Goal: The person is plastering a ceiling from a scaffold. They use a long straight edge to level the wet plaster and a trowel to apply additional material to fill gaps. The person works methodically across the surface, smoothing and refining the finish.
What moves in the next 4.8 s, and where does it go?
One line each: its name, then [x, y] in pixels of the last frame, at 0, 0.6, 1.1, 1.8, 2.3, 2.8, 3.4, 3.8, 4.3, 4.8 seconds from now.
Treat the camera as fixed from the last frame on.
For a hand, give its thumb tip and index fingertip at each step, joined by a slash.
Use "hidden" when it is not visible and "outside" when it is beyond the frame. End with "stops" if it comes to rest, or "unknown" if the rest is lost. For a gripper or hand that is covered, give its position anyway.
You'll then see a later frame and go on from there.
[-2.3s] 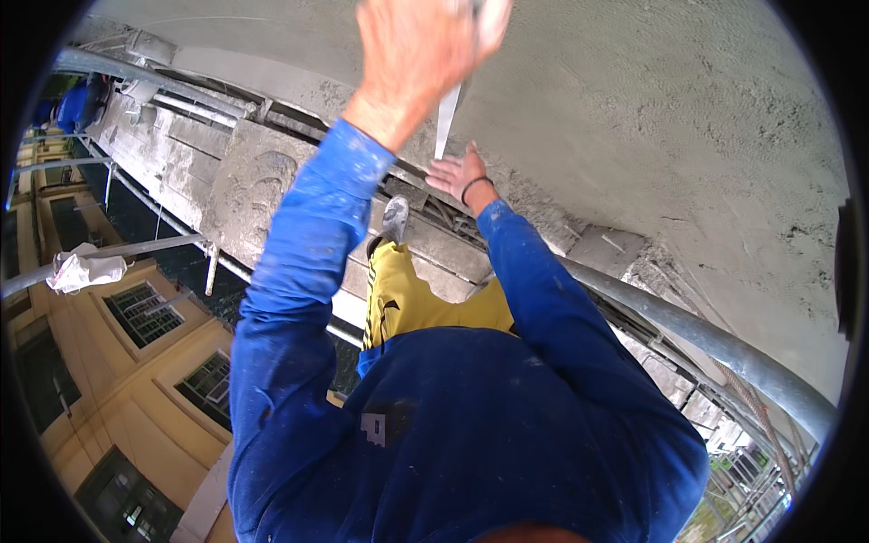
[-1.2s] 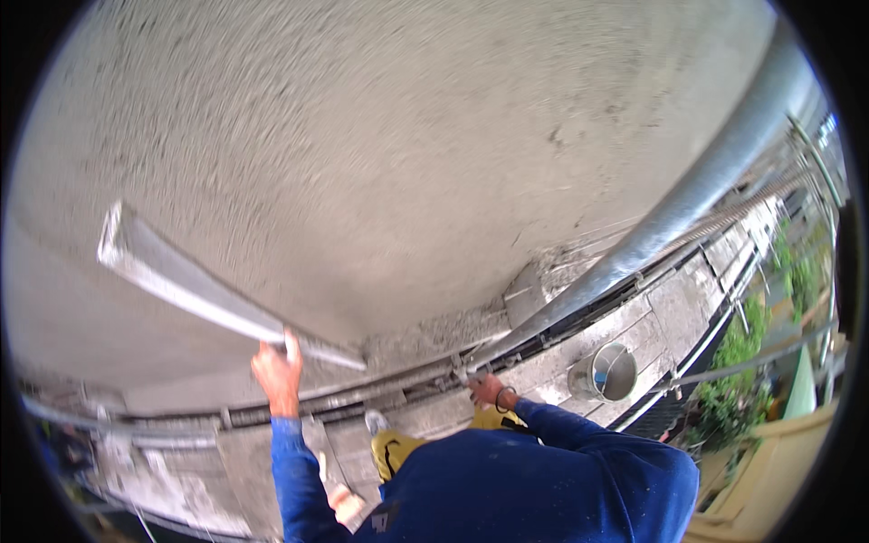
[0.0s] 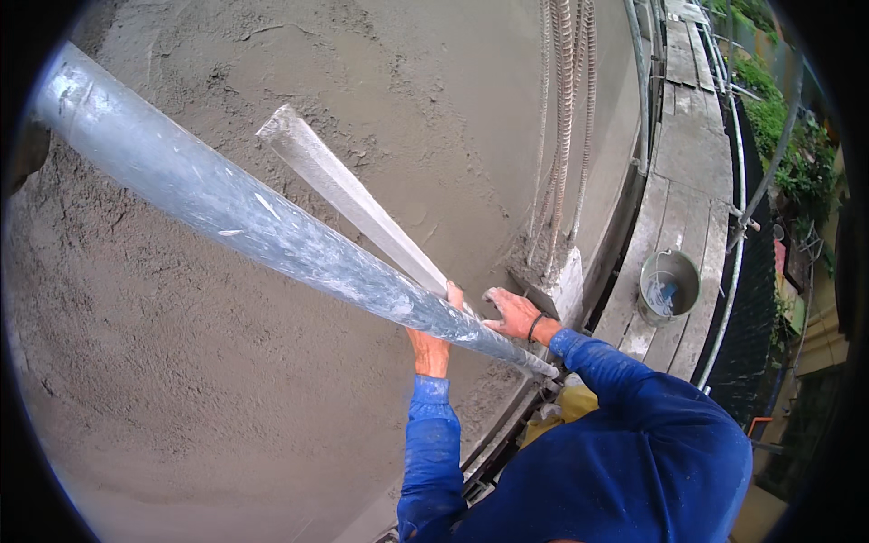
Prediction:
long aluminium straight edge: [414, 261] [440, 181] [361, 0] [308, 113] [264, 15] [247, 58] [231, 121] [265, 177] [268, 195] [316, 278]
left hand: [452, 288]/[442, 295] [387, 257]/[402, 252] [417, 327]/[432, 298] [415, 330]/[438, 300] [429, 321]/[458, 301] [425, 310]/[440, 291] [459, 289]/[454, 284] [452, 289]/[454, 281] [464, 292]/[451, 285] [452, 290]/[448, 282]
right hand: [482, 325]/[489, 299] [471, 258]/[482, 245] outside [313, 130]/[333, 116] [246, 15]/outside [249, 106]/[270, 86] [237, 143]/[252, 125] [271, 196]/[285, 175] [257, 207]/[268, 189] [331, 284]/[335, 268]

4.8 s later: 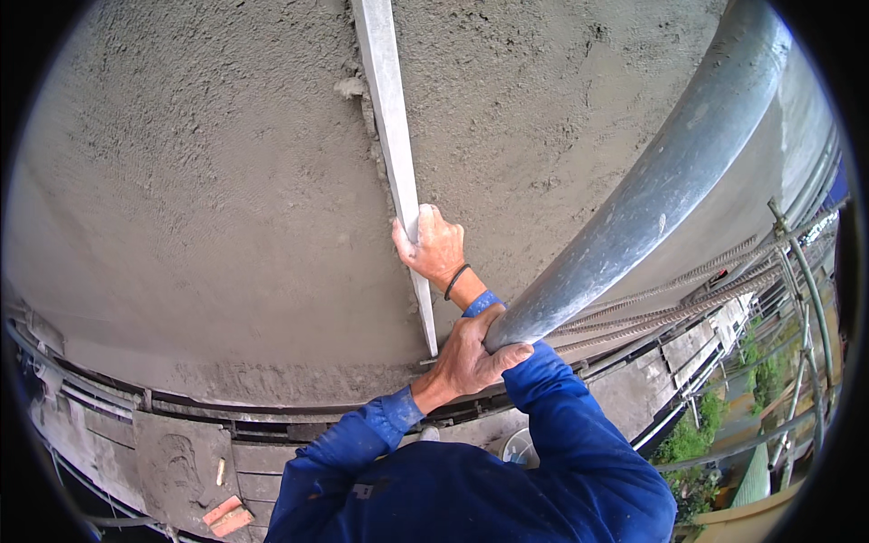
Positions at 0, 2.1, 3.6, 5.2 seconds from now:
long aluminium straight edge: [403, 197] [601, 218] [453, 316] hidden
left hand: [531, 352]/[513, 335] [502, 352]/[487, 319] [544, 365]/[500, 343] [500, 391]/[481, 363]
right hand: [405, 216]/[427, 213] [663, 130]/[666, 131] [431, 340]/[437, 336] unknown

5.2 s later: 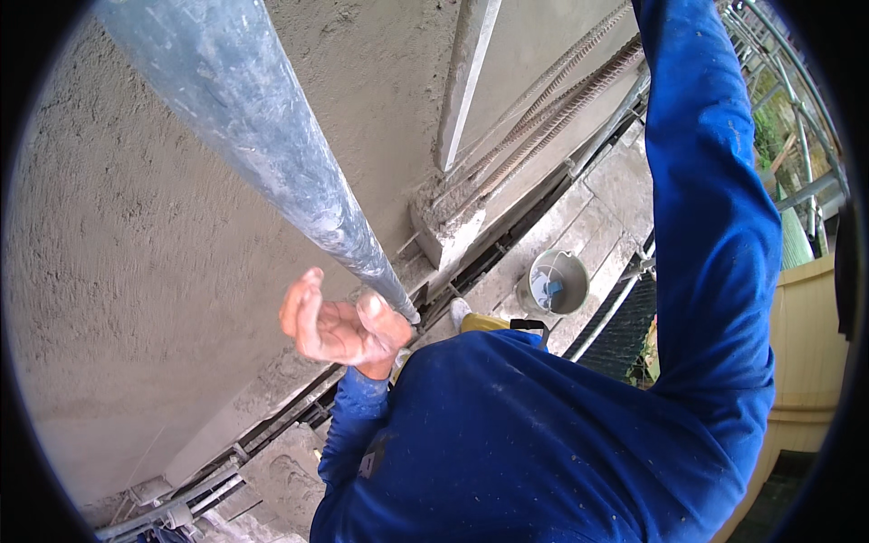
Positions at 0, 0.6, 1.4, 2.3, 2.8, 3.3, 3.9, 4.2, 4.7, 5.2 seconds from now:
long aluminium straight edge: hidden [465, 23] [454, 12] [458, 31] [436, 50] [459, 9] outside [497, 5] [497, 25] [521, 23]
left hand: [379, 285]/[323, 271] [459, 115]/[485, 115] [442, 107]/[448, 93] [440, 96]/[450, 86] [442, 99]/[444, 92] [447, 119]/[460, 122] [268, 328]/[280, 316] [342, 257]/[355, 255] [456, 127]/[478, 134] [479, 153]/[474, 157]

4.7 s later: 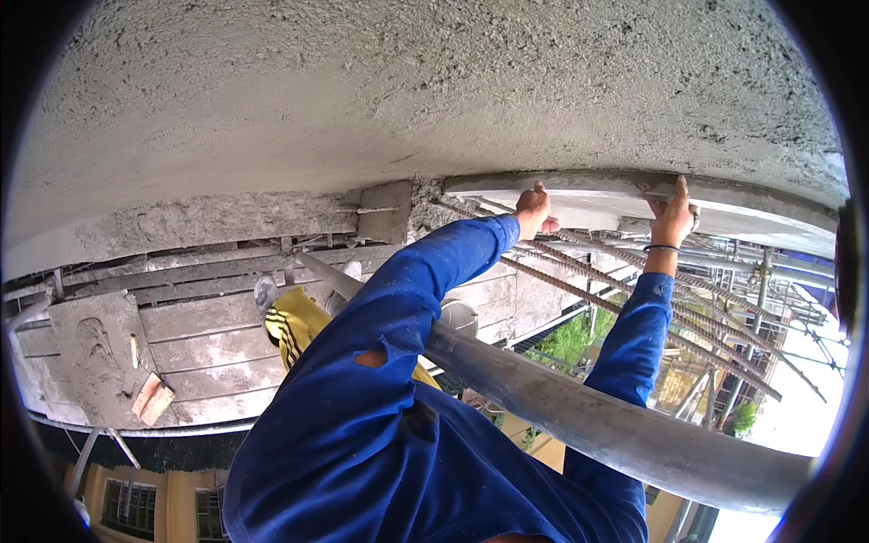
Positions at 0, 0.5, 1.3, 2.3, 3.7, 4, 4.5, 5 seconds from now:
long aluminium straight edge: [665, 187] [667, 193] [684, 182] [694, 179] [651, 174] [541, 156] [603, 149] [459, 153]
left hand: [539, 184]/[544, 204] [507, 197]/[499, 194] [478, 181]/[484, 179] [530, 399]/[569, 311] [547, 416]/[577, 373] [536, 423]/[572, 380] [539, 409]/[573, 367] [546, 420]/[584, 377]
right hand: [683, 179]/[677, 180] [683, 182]/[679, 188] [712, 180]/[707, 176] [707, 174]/[703, 178] [650, 155]/[657, 163] [524, 146]/[540, 157] [580, 140]/[591, 155] [409, 159]/[432, 161]

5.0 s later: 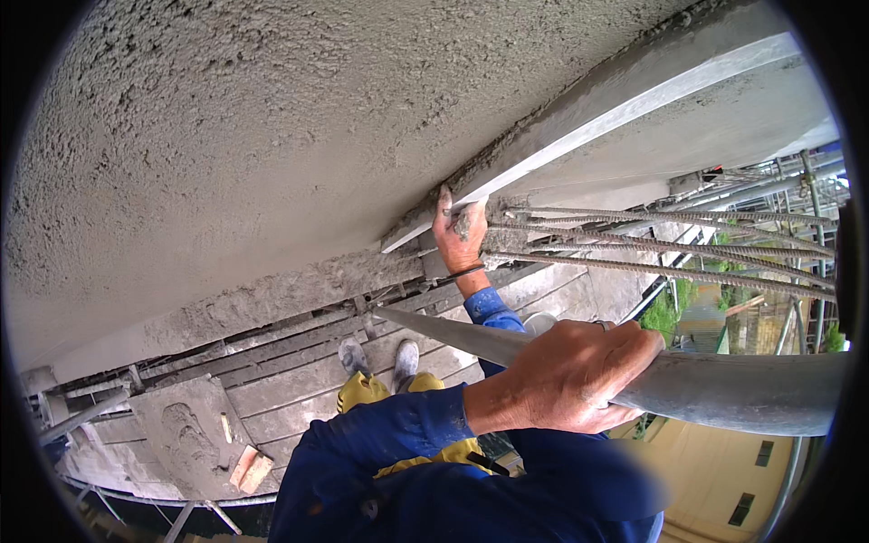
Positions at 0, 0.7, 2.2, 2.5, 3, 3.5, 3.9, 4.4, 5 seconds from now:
long aluminium straight edge: [489, 172] [531, 132] [532, 120] [512, 130] [549, 123] [514, 133] [379, 162] [208, 219] [100, 292]
left hand: [631, 399]/[654, 343] [626, 390]/[642, 337] [571, 114]/[557, 107] [589, 122]/[573, 115] [648, 127]/[637, 126] [595, 120]/[580, 114] [383, 154]/[386, 148] [186, 249]/[183, 235] [79, 405]/[63, 390]
right hand: [446, 192]/[467, 188] [508, 141]/[533, 139] [421, 315]/[459, 272] [482, 130]/[517, 128] [530, 124]/[555, 126] [481, 133]/[506, 148] [345, 192]/[373, 194] [211, 263]/[221, 252] [96, 312]/[111, 300]

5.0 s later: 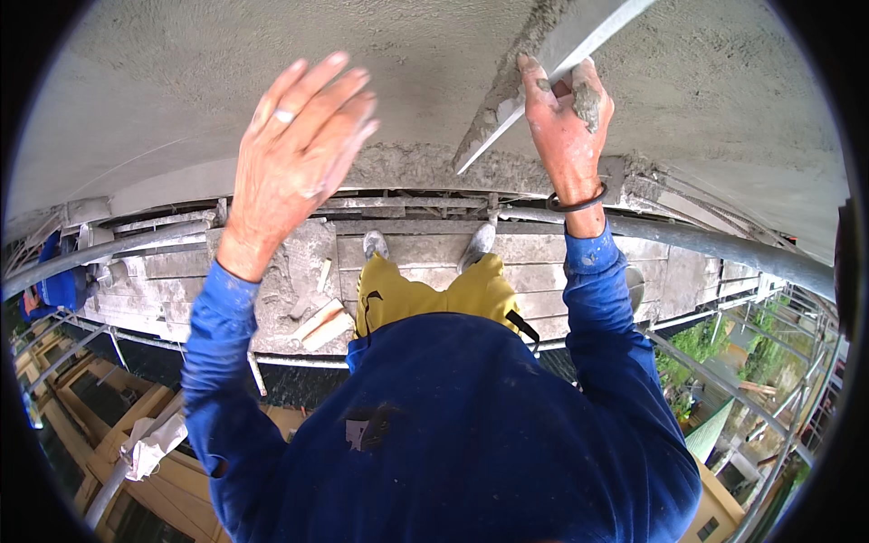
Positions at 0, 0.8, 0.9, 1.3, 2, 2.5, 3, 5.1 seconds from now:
long aluminium straight edge: [557, 61] [562, 140] [564, 128] [561, 127] [461, 7] [636, 25] hidden hidden
left hand: [355, 133]/[369, 99] [299, 298]/[296, 296] [305, 271]/[302, 270] [382, 236]/[373, 228] [516, 164]/[488, 147] [480, 157]/[468, 153] unknown
right hand: [526, 67]/[551, 72] [525, 146]/[540, 150] [532, 142]/[547, 147] [537, 151]/[552, 156] [545, 168]/[559, 132] [674, 194]/[697, 170] unknown

